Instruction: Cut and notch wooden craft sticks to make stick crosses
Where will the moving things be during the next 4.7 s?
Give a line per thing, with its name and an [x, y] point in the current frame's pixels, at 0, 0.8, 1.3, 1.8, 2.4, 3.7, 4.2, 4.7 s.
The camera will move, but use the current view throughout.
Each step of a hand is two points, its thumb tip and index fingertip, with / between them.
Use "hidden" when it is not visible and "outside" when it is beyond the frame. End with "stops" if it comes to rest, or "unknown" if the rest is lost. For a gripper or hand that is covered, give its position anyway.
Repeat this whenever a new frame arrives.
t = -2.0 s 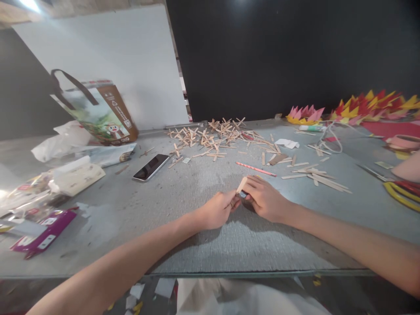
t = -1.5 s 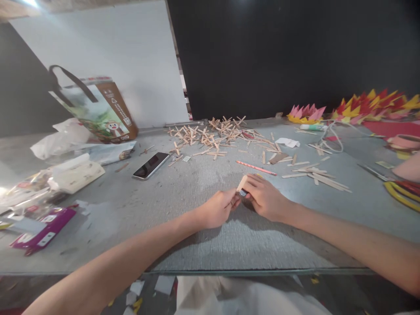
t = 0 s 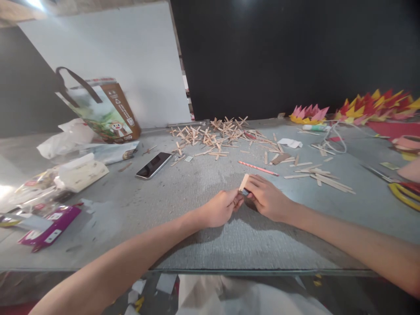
black and yellow utility knife: [247, 192] [247, 191] [246, 188] [247, 183] [246, 187] [249, 195] stops
wooden craft stick: [243, 183] [243, 183] [239, 178] [234, 173] [241, 176] [247, 187] [247, 189] [248, 191]
left hand: [240, 200]/[234, 207] [240, 196]/[234, 207] [239, 188]/[234, 203] [236, 181]/[237, 187] [238, 186]/[238, 199] [241, 197]/[233, 209] [236, 202]/[232, 210] [233, 207]/[234, 212]

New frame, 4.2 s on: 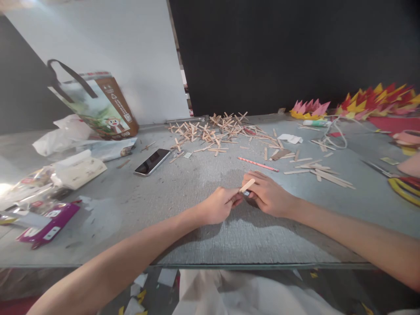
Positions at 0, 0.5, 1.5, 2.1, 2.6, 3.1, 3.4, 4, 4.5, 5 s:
black and yellow utility knife: [249, 193] [249, 195] [248, 194] [247, 192] [246, 190] [245, 187] [247, 182] [251, 178] [257, 179] [265, 170]
wooden craft stick: [247, 186] [247, 188] [246, 186] [245, 184] [244, 183] [242, 178] [240, 176] [231, 167] [245, 177] [241, 172]
left hand: [236, 199]/[232, 206] [232, 203]/[233, 208] [231, 204]/[232, 207] [235, 203]/[233, 207] [238, 197]/[233, 206] [243, 190]/[234, 203] [243, 186]/[235, 200] [234, 175]/[228, 178] [245, 185]/[236, 189] [241, 181]/[234, 187]
right hand: [248, 192]/[248, 198] [249, 193]/[248, 199] [248, 192]/[246, 198] [248, 192]/[246, 197] [246, 192]/[246, 196] [244, 189]/[247, 193] [246, 185]/[246, 189] [244, 185]/[245, 183] [240, 182]/[244, 185] [249, 168]/[256, 179]

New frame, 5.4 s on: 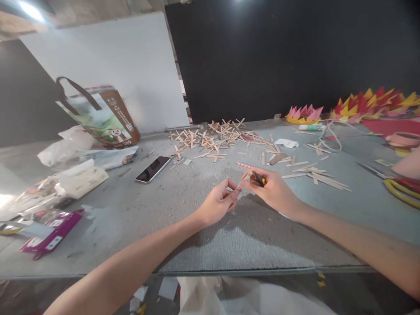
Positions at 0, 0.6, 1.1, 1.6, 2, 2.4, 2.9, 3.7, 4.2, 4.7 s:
black and yellow utility knife: [259, 179] [259, 182] [257, 188] [257, 190] [259, 194] [268, 173] [275, 176] stops
wooden craft stick: [241, 183] [238, 187] [234, 189] [236, 190] [240, 194] [245, 164] [252, 160] [251, 163] stops
wooden craft stick: hidden hidden hidden hidden hidden [221, 161] [240, 176] stops
wooden craft stick: hidden hidden hidden hidden hidden [225, 160] [239, 178] [246, 178] stops
left hand: [242, 188]/[235, 194] [241, 188]/[234, 194] [205, 172]/[207, 176] [186, 166]/[187, 163] [211, 157]/[214, 155] [218, 161]/[221, 165] [227, 180]/[238, 183] [234, 182]/[240, 182] stops
right hand: [241, 182]/[246, 185] [244, 183]/[247, 188] [244, 189]/[249, 195] [248, 193]/[249, 196] [260, 198]/[255, 200] [256, 173]/[256, 178] [260, 166]/[259, 174] [261, 169]/[259, 176] stops

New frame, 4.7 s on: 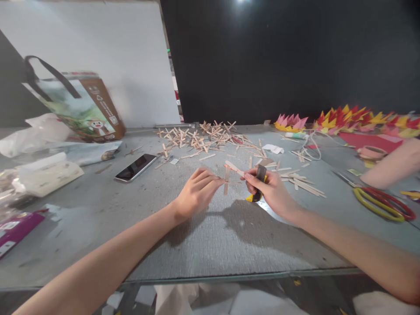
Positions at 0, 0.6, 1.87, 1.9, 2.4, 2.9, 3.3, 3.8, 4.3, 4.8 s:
black and yellow utility knife: [259, 183] [260, 181] [256, 194] [255, 196] [258, 196] [260, 195] [255, 190] [250, 190] [255, 190] [256, 190]
wooden craft stick: [235, 169] [237, 164] [243, 204] stops
wooden craft stick: [226, 180] [227, 179] [235, 213] [235, 213] [236, 213] [237, 207] [229, 190] [232, 194] stops
wooden craft stick: [231, 182] [233, 182] [235, 199] [235, 199] [236, 200] [237, 199] [239, 202] hidden hidden hidden
left hand: [217, 186]/[227, 184] [219, 187]/[227, 185] [224, 198]/[234, 208] [224, 198]/[234, 208] [224, 194]/[233, 206] [229, 190]/[233, 193] [238, 196]/[231, 176] [238, 202]/[237, 183] [240, 199]/[230, 181] [240, 197]/[228, 181]
right hand: [245, 175]/[246, 182] [247, 172]/[246, 178] [239, 201]/[243, 208] [238, 204]/[242, 210] [238, 204]/[247, 213] [238, 196]/[245, 206] [237, 189]/[244, 202] [235, 196]/[235, 199] stops

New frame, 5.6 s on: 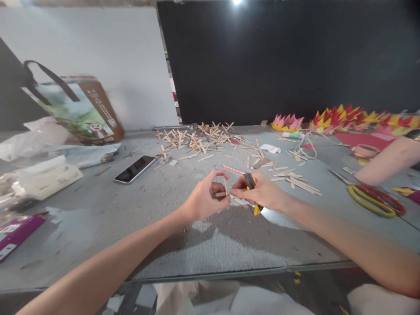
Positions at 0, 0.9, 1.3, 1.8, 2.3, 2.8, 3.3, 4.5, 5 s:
black and yellow utility knife: [252, 190] [258, 184] [258, 186] [258, 185] [261, 182] [260, 184] [246, 188] [252, 177] [242, 199]
wooden craft stick: [240, 203] [240, 203] [240, 203] [240, 203] [240, 203] [240, 203] [240, 203] [240, 203] [229, 201]
wooden craft stick: [226, 192] [221, 186] [221, 187] [222, 187] [224, 184] [222, 185] [225, 190] [209, 178] [209, 175]
left hand: [233, 197]/[226, 180] [227, 191]/[223, 171] [230, 190]/[224, 171] [231, 191]/[226, 171] [227, 184]/[225, 168] [227, 183]/[223, 175] [234, 197]/[229, 182] [215, 174]/[207, 167] [214, 173]/[210, 173]
right hand: [231, 192]/[236, 196] [236, 182]/[241, 191] [236, 182]/[242, 191] [236, 181]/[241, 189] [240, 175]/[242, 183] [238, 177]/[242, 186] [230, 193]/[232, 196] [244, 179]/[250, 184] [239, 205]/[241, 203]

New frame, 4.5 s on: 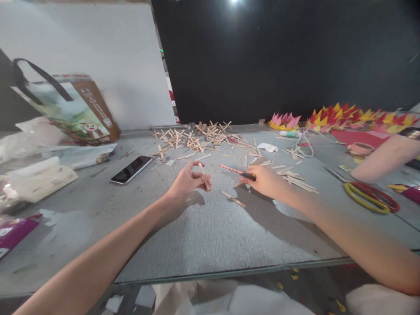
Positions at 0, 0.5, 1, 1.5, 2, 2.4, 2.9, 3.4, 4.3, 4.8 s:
black and yellow utility knife: [249, 176] [240, 198] [243, 193] [256, 183] [253, 184] [253, 184] [253, 185] [252, 186] [252, 186] [247, 187]
wooden craft stick: [238, 202] [225, 201] [226, 199] [222, 182] [222, 181] [224, 181] [224, 182] [220, 183] [222, 188] [222, 190]
wooden craft stick: [205, 178] [206, 174] [207, 175] [211, 175] [214, 177] [214, 176] [215, 177] [215, 181] [216, 184] [222, 188]
left hand: [212, 174]/[204, 167] [211, 173]/[207, 173] [211, 174]/[209, 176] [214, 176]/[214, 176] [217, 179]/[221, 174] [217, 180]/[222, 172] [220, 180]/[223, 176] [223, 186]/[219, 180] [223, 189]/[224, 185] [226, 194]/[229, 186]
right hand: [242, 178]/[247, 183] [237, 205]/[239, 202] [235, 202]/[242, 202] [234, 182]/[233, 184] [233, 182]/[232, 184] [233, 183]/[232, 185] [233, 183]/[232, 187] [233, 185]/[231, 189] [234, 187]/[232, 192] [231, 190]/[232, 194]

